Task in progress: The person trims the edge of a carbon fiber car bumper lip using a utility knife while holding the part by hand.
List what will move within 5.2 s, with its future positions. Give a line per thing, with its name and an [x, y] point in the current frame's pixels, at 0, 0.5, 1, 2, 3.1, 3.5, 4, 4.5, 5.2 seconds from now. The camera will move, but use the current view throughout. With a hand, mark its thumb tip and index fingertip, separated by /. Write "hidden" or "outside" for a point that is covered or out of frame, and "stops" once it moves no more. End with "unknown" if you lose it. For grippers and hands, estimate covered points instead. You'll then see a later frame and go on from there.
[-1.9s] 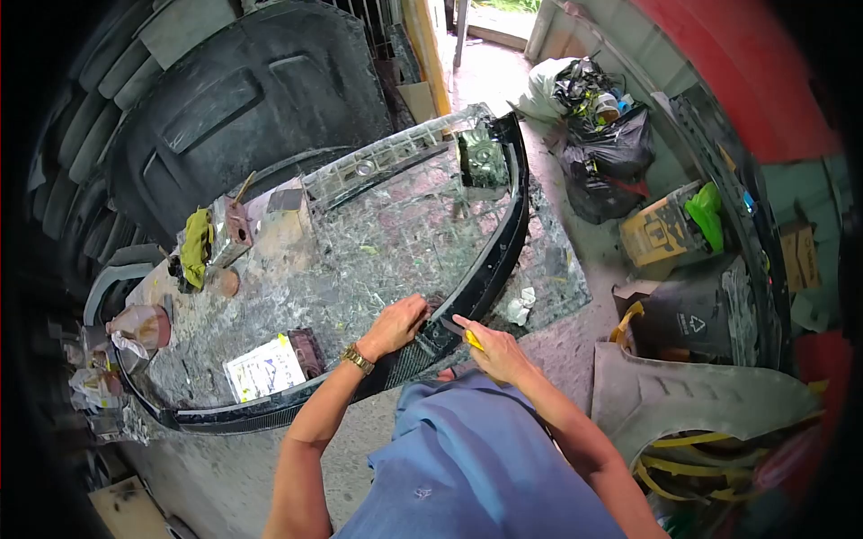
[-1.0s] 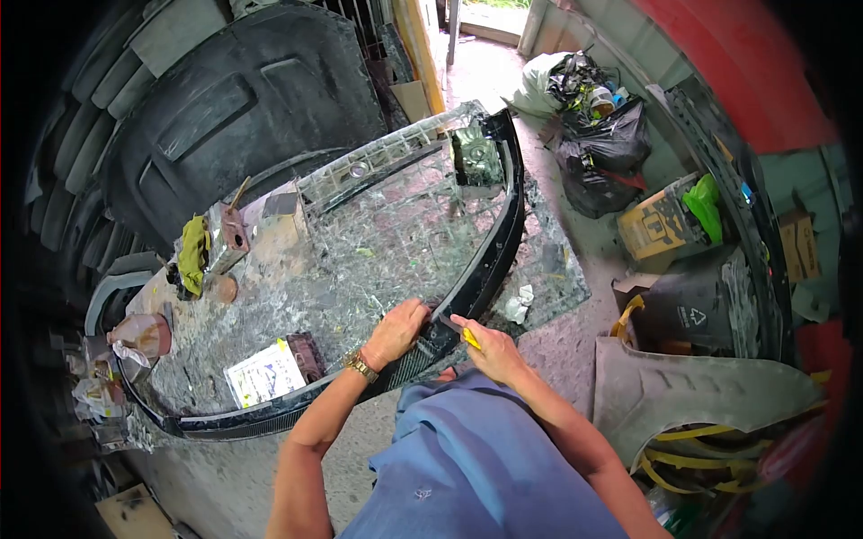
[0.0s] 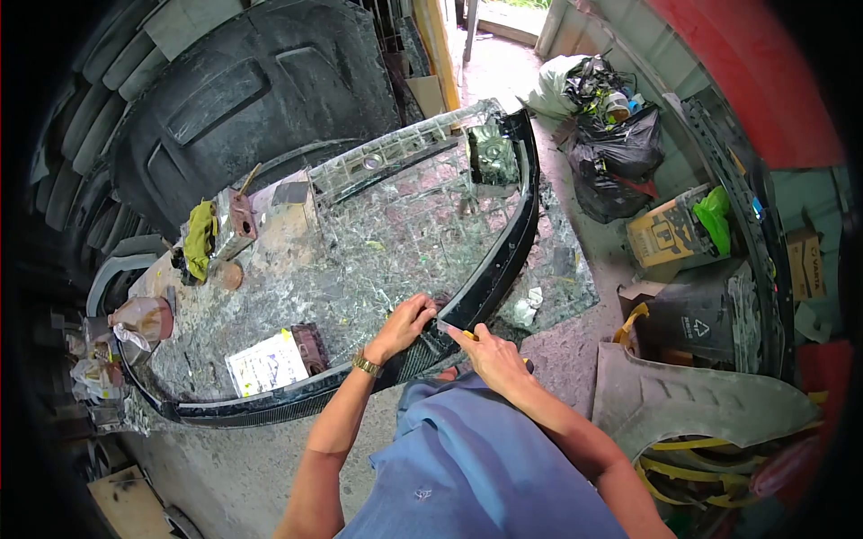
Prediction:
left hand: [435, 308]/[429, 308] [431, 312]/[430, 312] [433, 310]/[430, 303] [432, 302]/[427, 301] [429, 300]/[424, 299] [431, 299]/[426, 299] [430, 297]/[426, 295] stops
right hand: [465, 365]/[453, 326] [466, 333]/[455, 319] [464, 345]/[453, 326] [461, 341]/[451, 322] [462, 341]/[452, 321] [462, 355]/[451, 317] [459, 337]/[449, 317] [465, 337]/[454, 317] [471, 345]/[456, 318]

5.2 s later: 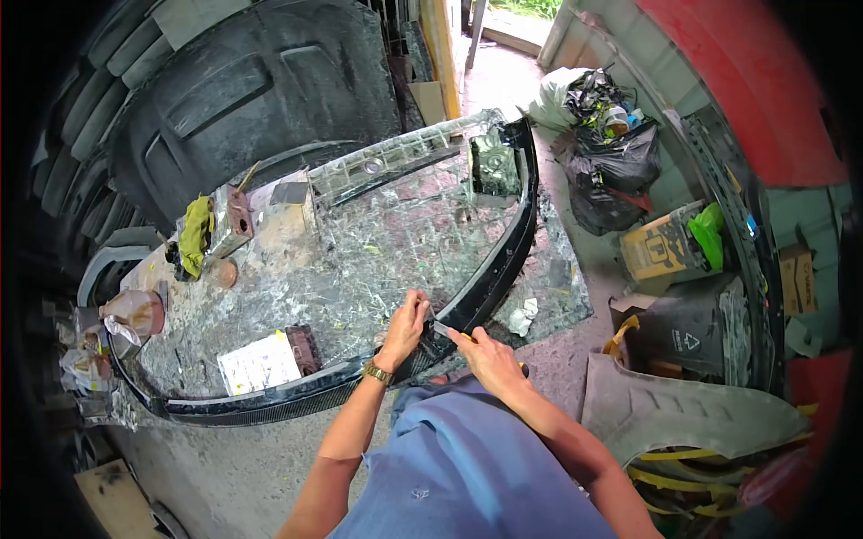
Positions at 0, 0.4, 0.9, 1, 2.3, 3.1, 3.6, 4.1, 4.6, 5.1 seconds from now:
yellow utility knife: [462, 337] [466, 334] [463, 334] [467, 337] hidden [501, 263] [567, 213] [590, 225] [610, 233] [619, 343]
left hand: [425, 299]/[421, 296] [426, 299]/[423, 295] [424, 296]/[420, 293] [423, 295]/[420, 293] [420, 292]/[417, 291] [457, 275]/[462, 269] [658, 334]/[667, 310] [672, 332]/[682, 306] [677, 329]/[688, 308] [565, 343]/[572, 337]
right hand: [467, 354]/[453, 326] [460, 345]/[451, 324] [462, 345]/[452, 325] [465, 348]/[454, 328] [463, 343]/[454, 321] [497, 267]/[501, 249] [554, 205]/[547, 193] [580, 216]/[574, 205] [597, 224]/[592, 211] [616, 338]/[619, 331]

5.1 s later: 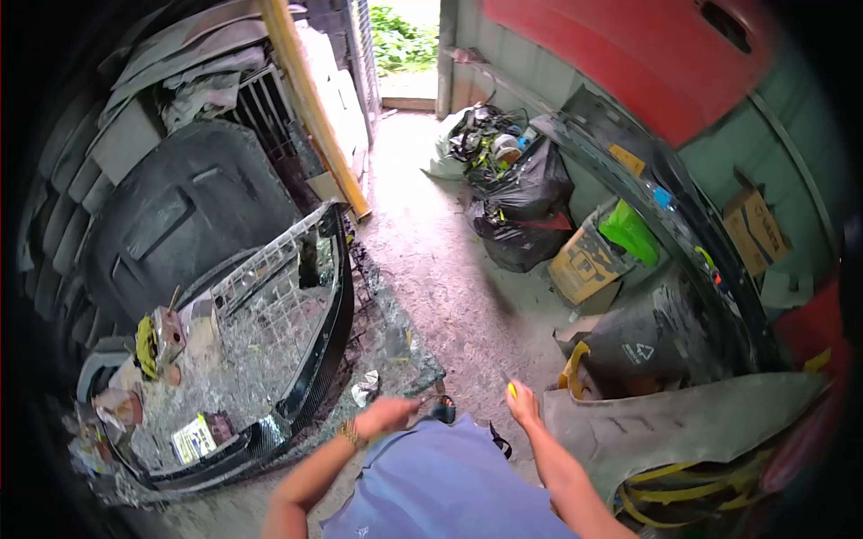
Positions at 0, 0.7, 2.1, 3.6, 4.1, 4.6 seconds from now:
yellow utility knife: [512, 391] [523, 415] [303, 416] [298, 411] stops
left hand: [404, 409]/[416, 402] [245, 382]/[247, 381] [275, 393]/[272, 389] [275, 385]/[273, 383] [275, 381]/[273, 379] [276, 377]/[275, 374]
right hand: [505, 387]/[511, 377] [521, 384]/[517, 388] [311, 426]/[296, 406] [304, 418]/[294, 402] stops

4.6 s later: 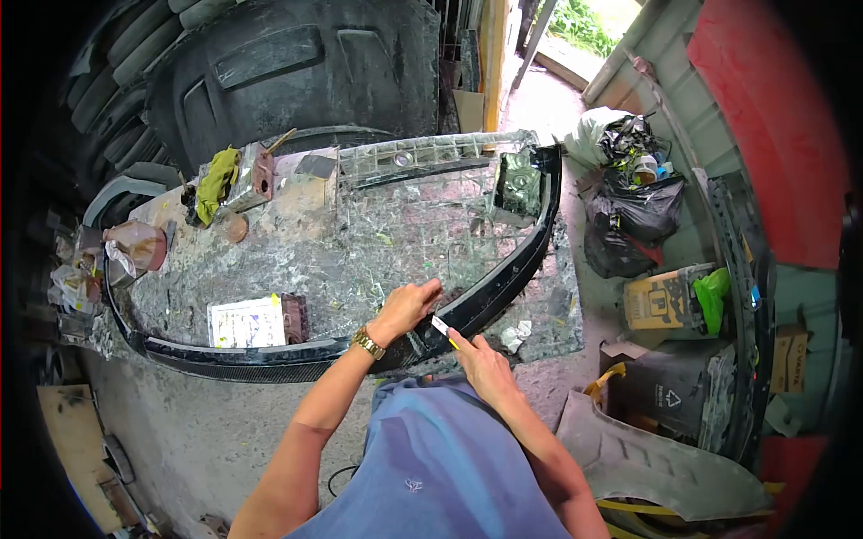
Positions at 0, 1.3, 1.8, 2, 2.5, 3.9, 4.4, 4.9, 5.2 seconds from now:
yellow utility knife: [454, 344] [453, 297] [453, 305] [454, 300] [448, 296] [460, 352] [472, 353] [456, 350] [455, 347]
left hand: [440, 293]/[435, 288] [422, 304]/[419, 302] [424, 313]/[420, 311] [424, 313]/[420, 311] [422, 313]/[420, 310] [435, 292]/[432, 295] [429, 313]/[438, 305] [435, 305]/[430, 303] [436, 304]/[431, 301]
right hand: [460, 354]/[454, 328] [437, 306]/[448, 307] [440, 314]/[452, 313] [442, 306]/[454, 305] [441, 303]/[454, 299] [463, 362]/[454, 333] [470, 363]/[466, 332] [456, 358]/[448, 332] [458, 356]/[451, 328]

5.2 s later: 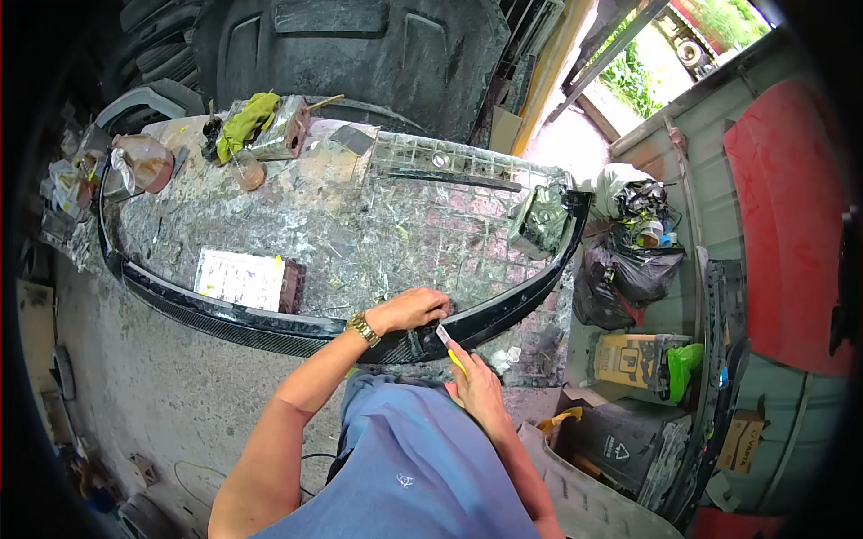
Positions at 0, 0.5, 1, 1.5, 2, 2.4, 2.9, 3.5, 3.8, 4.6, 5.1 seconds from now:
left hand: [446, 312]/[440, 308] [445, 310]/[441, 305] [448, 309]/[442, 303] [450, 308]/[444, 302] [452, 306]/[446, 301] [452, 306]/[444, 300] [454, 302]/[447, 298] [455, 301]/[447, 297] [456, 299]/[448, 295] [458, 297]/[450, 294] [461, 298]/[455, 292]

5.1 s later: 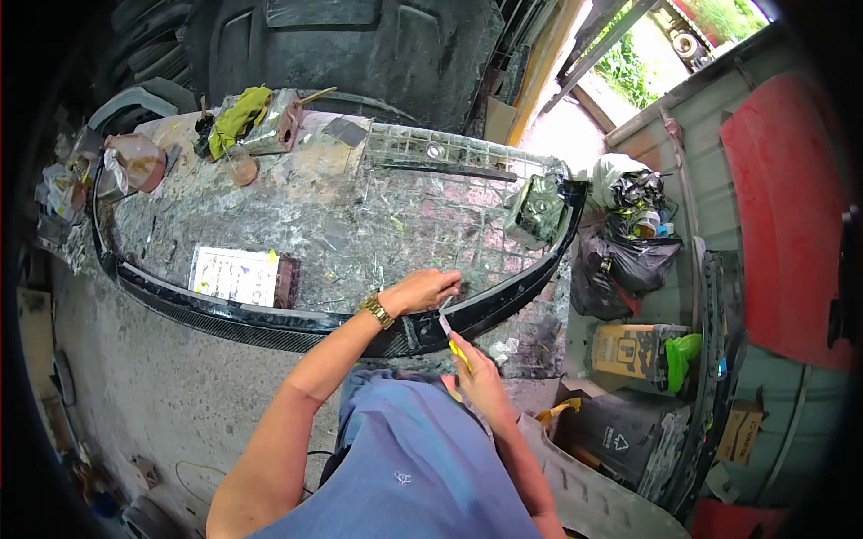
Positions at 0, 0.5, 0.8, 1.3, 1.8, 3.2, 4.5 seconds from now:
yellow utility knife: [457, 350] [455, 349] [454, 344] [486, 365] [494, 366] [488, 369] [457, 347]
left hand: [458, 289]/[451, 283] [461, 290]/[453, 285] [463, 289]/[456, 284] [447, 302]/[446, 297] [439, 311]/[439, 308] [433, 312]/[434, 309] [447, 302]/[444, 297]
right hand: [455, 356]/[454, 330] [453, 352]/[454, 329] [453, 348]/[454, 324] [487, 354]/[486, 332] [492, 353]/[491, 332] [485, 363]/[486, 338] [459, 355]/[455, 330]

